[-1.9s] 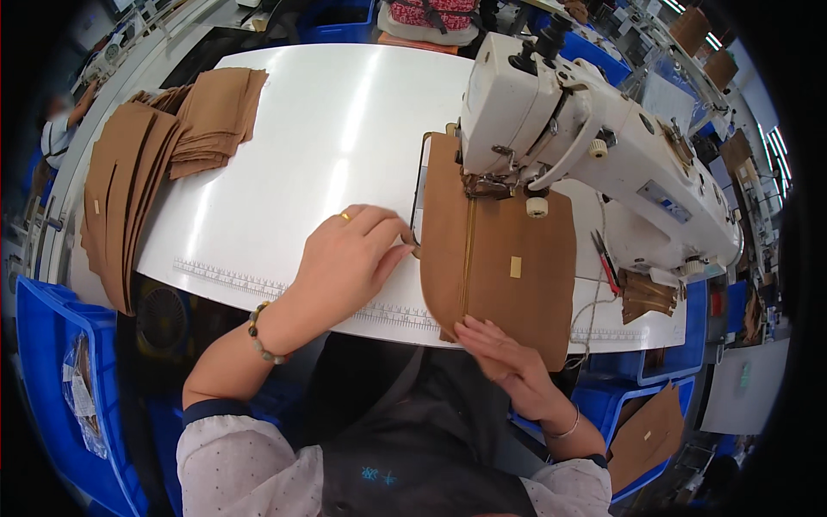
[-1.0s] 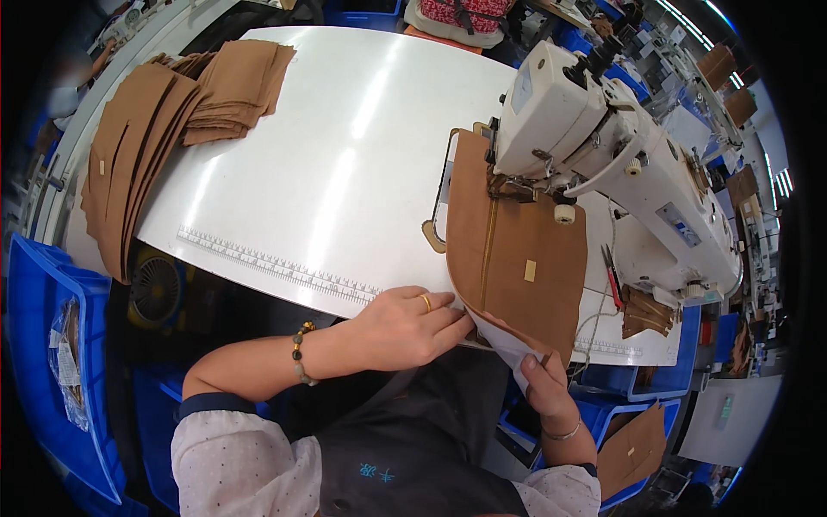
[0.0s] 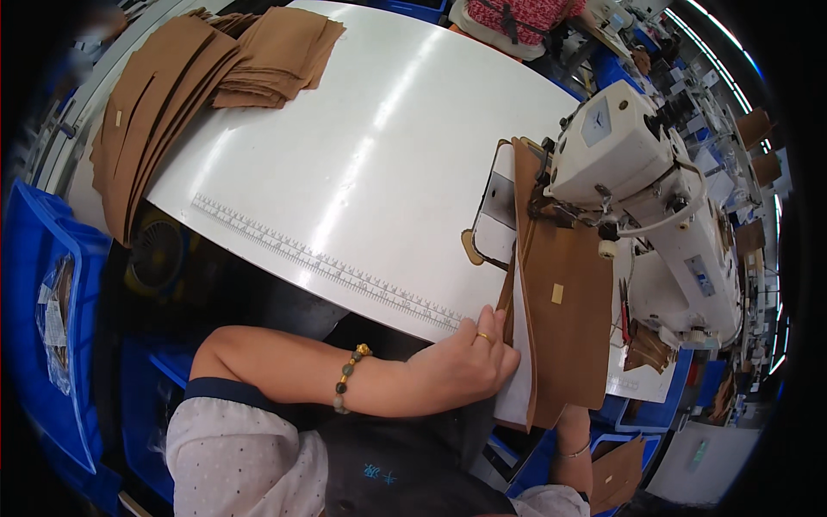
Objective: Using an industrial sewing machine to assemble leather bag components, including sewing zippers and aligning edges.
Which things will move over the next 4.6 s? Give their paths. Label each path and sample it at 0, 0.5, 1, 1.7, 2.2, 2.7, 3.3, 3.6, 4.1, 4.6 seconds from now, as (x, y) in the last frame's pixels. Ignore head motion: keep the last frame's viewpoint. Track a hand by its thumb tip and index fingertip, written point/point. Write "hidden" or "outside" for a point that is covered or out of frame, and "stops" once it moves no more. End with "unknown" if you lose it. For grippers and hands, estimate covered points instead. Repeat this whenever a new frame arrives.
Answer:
brown leather panel with zipper: (556, 284) (564, 283) (564, 279) (562, 282) (547, 286) (533, 294) (527, 294) (531, 283) stops
left hand: (489, 350)/(478, 344) (487, 355)/(479, 344) (484, 354)/(478, 343) (482, 357)/(478, 343) (463, 368)/(477, 346) (442, 373)/(478, 354) (454, 336)/(476, 279) (460, 351)/(489, 279) (460, 349)/(496, 278) (464, 348)/(500, 280)
right hand: (561, 325)/(550, 310) (597, 322)/(590, 306) (596, 261)/(596, 250) (605, 247)/(606, 239) (527, 345)/(534, 322) (482, 366)/(487, 328) (468, 376)/(485, 340) (485, 354)/(505, 306) (480, 353)/(509, 285) (481, 354)/(512, 287)

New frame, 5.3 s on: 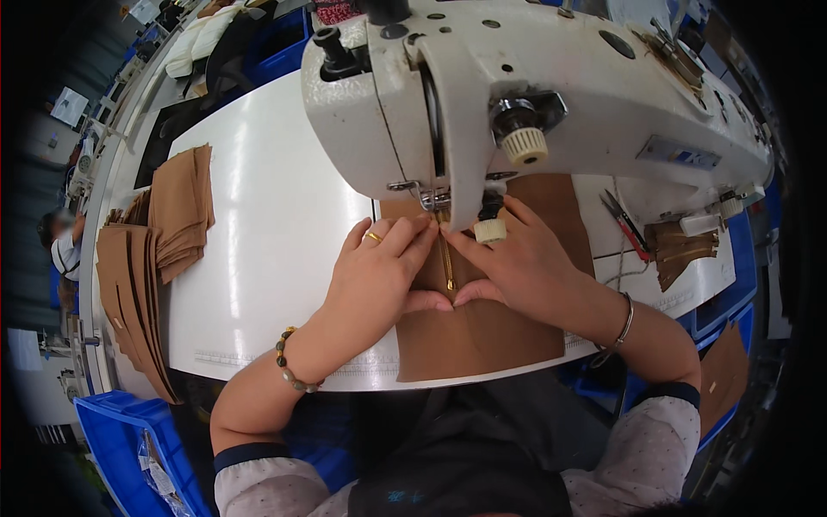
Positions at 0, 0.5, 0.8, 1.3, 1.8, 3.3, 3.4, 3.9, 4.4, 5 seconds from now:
brown leather panel with zipper: (472, 265) (472, 247) (472, 248) (470, 244) (468, 219) (457, 217) (464, 218) (450, 204) (464, 216) (461, 215)
left hand: (443, 309)/(431, 227) (440, 307)/(425, 244) (442, 327)/(436, 262) (442, 328)/(442, 267) (441, 292)/(437, 232) (415, 248)/(431, 217) (410, 247)/(430, 217) (427, 257)/(423, 245) (419, 255)/(422, 250) (417, 264)/(406, 226)
right hand: (462, 305)/(459, 242) (464, 312)/(461, 262) (468, 317)/(461, 269) (470, 316)/(459, 269) (461, 283)/(456, 238) (482, 280)/(466, 247) (472, 297)/(451, 275) (496, 230)/(492, 220) (477, 251)/(466, 233) (454, 282)/(449, 242)

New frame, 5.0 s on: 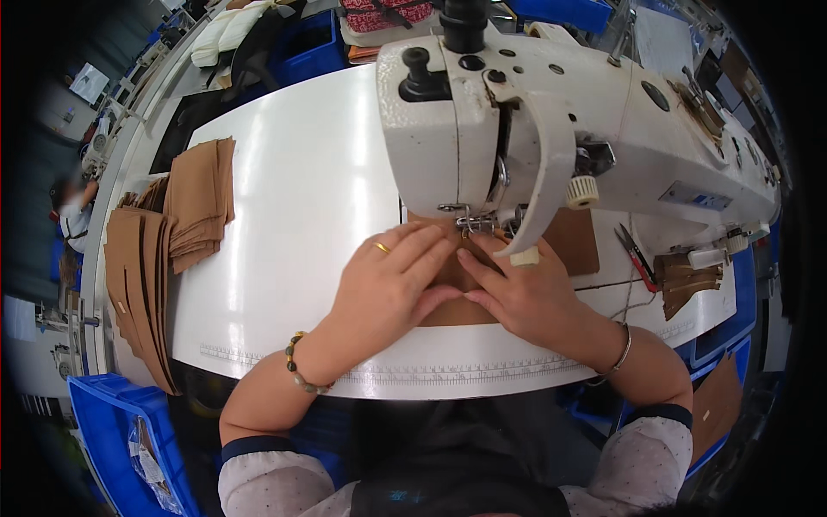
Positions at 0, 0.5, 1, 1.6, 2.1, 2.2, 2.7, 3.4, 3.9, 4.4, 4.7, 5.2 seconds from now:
brown leather panel with zipper: (485, 235) (482, 237) (479, 240) (481, 237) (496, 245) (496, 245) (495, 245) (493, 242) (496, 240) (521, 260) (519, 274) (522, 283)
left hand: (438, 279)/(431, 241) (460, 303)/(454, 249) unknown

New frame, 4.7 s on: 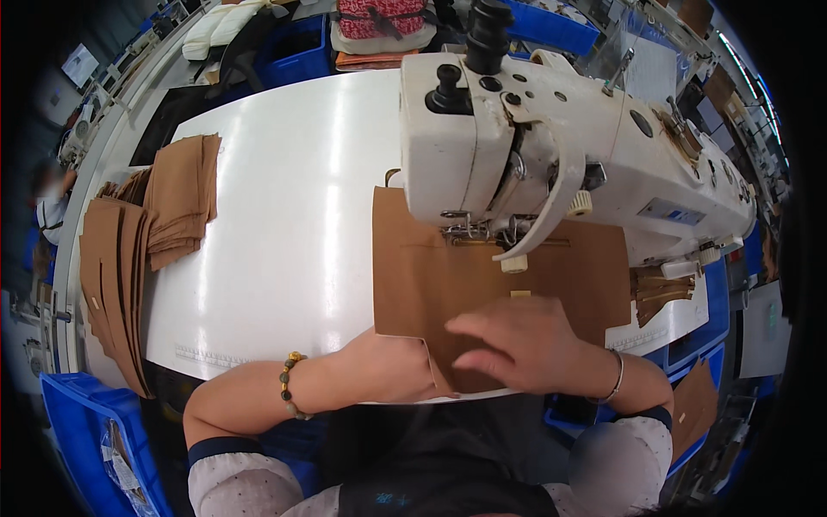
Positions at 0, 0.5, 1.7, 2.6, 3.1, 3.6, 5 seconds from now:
brown leather panel with zipper: (501, 282) (503, 291) (502, 291) (502, 286) (501, 285) (506, 273) (504, 264)
left hand: (448, 387)/(428, 359) (449, 324)/(438, 270) (445, 316)/(437, 252) (449, 313)/(436, 252) (449, 314)/(437, 254) (448, 302)/(440, 246) (433, 359)/(449, 294)
right hand: (458, 365)/(454, 322) (464, 327)/(461, 274) (467, 311)/(464, 268) (541, 213)/(541, 202) (513, 243)/(530, 245) (457, 344)/(467, 274) (596, 295)/(597, 276)

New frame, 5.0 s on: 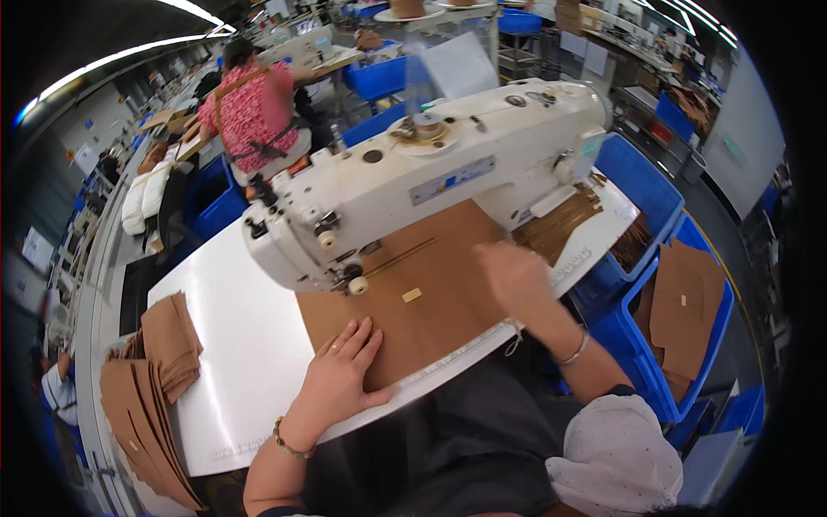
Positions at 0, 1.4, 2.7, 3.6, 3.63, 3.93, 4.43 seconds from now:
brown leather panel with zipper: (403, 291) (416, 360) (431, 379) (439, 409) (449, 406) (666, 256) (685, 302)
red-handled thread snips: hidden (397, 306) (446, 265) (504, 250) stops
left hand: (389, 384)/(374, 332) (409, 434)/(394, 400) (366, 389)/(352, 388) (341, 422)/(336, 403) (338, 420)/(338, 398) (338, 404)/(348, 371) (343, 340)/(327, 318)
right hand: (484, 270)/(476, 256) (408, 312)/(399, 296) (457, 272)/(445, 261) (446, 388)/(453, 374) (465, 382)/(473, 368) (724, 280)/(721, 280) (585, 265)/(586, 247)

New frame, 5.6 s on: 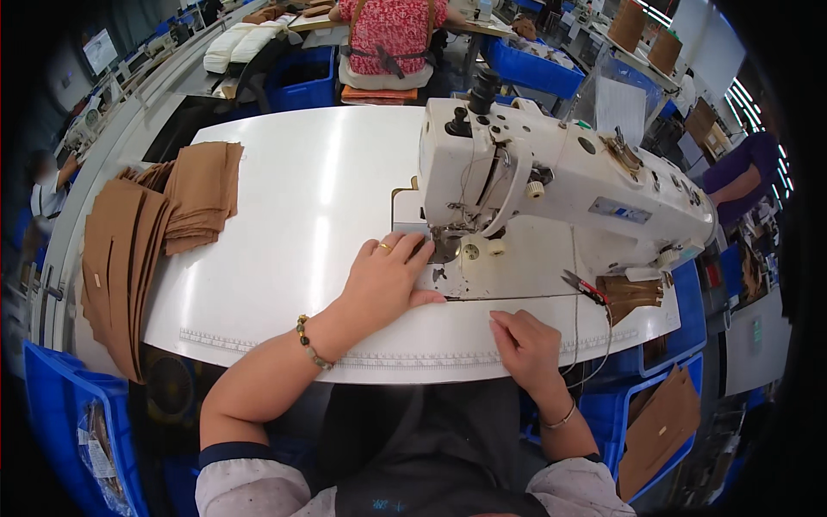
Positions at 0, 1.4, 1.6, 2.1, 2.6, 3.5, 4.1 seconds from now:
red-handled thread snips: (585, 287) (585, 287) (585, 287) (582, 287) (630, 324) stops
brown zipper strip: hidden (618, 303) (629, 299) (571, 337) (608, 346) (494, 349) (488, 354)
small brown fabric piece: (207, 180) (207, 180) (207, 180) (207, 180) (207, 180) (204, 179) (306, 238)
left hand: (436, 291)/(419, 238) (390, 260)/(391, 237) (391, 260)/(391, 237) (398, 260)/(398, 238) (394, 261)/(395, 235) (222, 183)/(218, 186) (272, 241)/(284, 235)
right hand: (495, 324)/(496, 316) (647, 312)/(647, 306) (660, 304)/(660, 298) (589, 303)/(595, 288) (638, 334)/(637, 324) (491, 344)/(494, 337) (486, 342)/(487, 330)

